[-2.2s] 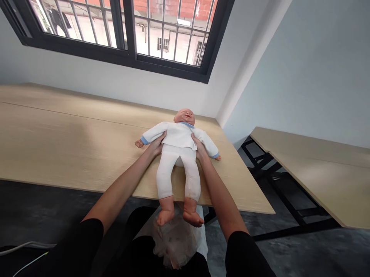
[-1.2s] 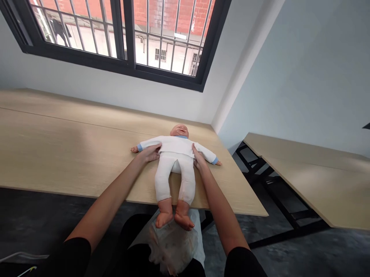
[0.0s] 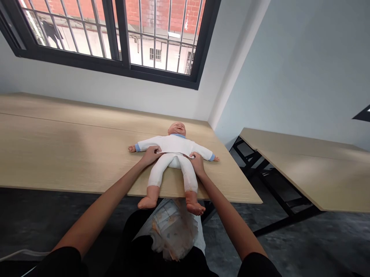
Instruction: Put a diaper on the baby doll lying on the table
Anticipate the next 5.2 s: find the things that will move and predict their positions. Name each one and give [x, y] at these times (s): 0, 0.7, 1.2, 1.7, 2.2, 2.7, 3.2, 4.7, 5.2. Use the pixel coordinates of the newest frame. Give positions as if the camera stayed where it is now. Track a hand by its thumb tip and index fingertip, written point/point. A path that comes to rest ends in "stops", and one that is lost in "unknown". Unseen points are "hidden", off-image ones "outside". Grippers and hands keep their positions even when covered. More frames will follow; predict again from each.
white disposable diaper: [173, 232] [173, 232] [173, 232] [173, 232] [178, 229] [195, 220] [187, 218] [189, 216] [195, 217]
left hand: [166, 154]/[159, 155] [165, 179]/[161, 167] [174, 179]/[171, 161] [168, 189]/[165, 171] [175, 256]/[191, 234] [188, 205]/[192, 212] [182, 155]/[192, 160] [167, 173]/[166, 176] [150, 157]/[145, 156]
right hand: [184, 156]/[190, 159] [189, 179]/[192, 171] [181, 173]/[188, 162] [188, 183]/[192, 171] [204, 197]/[201, 184] [220, 203]/[209, 185] [201, 192]/[201, 183] [206, 186]/[202, 188] [208, 186]/[202, 185]

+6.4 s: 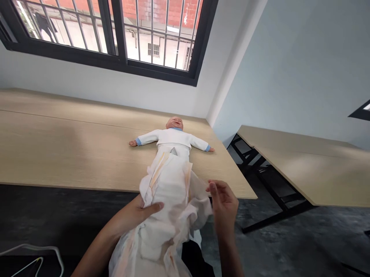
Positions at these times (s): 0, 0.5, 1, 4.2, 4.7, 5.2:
white disposable diaper: [165, 215] [159, 218] [165, 212] [173, 196] [169, 165] [170, 170]
left hand: [165, 202]/[165, 193] [164, 188]/[162, 177] [179, 193]/[175, 180] [183, 120]/[189, 126] [182, 116]/[189, 121] [173, 142]/[182, 149]
right hand: [210, 184]/[207, 187] [200, 197]/[196, 216] [188, 187]/[187, 179] [181, 168]/[180, 170] [184, 141]/[179, 146] [189, 146]/[189, 144]

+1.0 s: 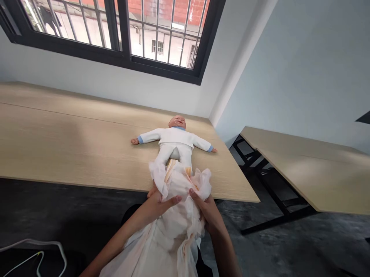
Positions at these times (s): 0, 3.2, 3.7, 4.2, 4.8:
white disposable diaper: [171, 219] [177, 199] [172, 166] [172, 171] [171, 168]
left hand: [181, 194]/[177, 180] [188, 120]/[194, 126] [187, 115]/[193, 121] [176, 142]/[185, 149] [171, 157]/[179, 160]
right hand: [191, 188]/[189, 180] [184, 169]/[182, 171] [186, 141]/[182, 146] [191, 146]/[192, 144] [180, 172]/[188, 164]

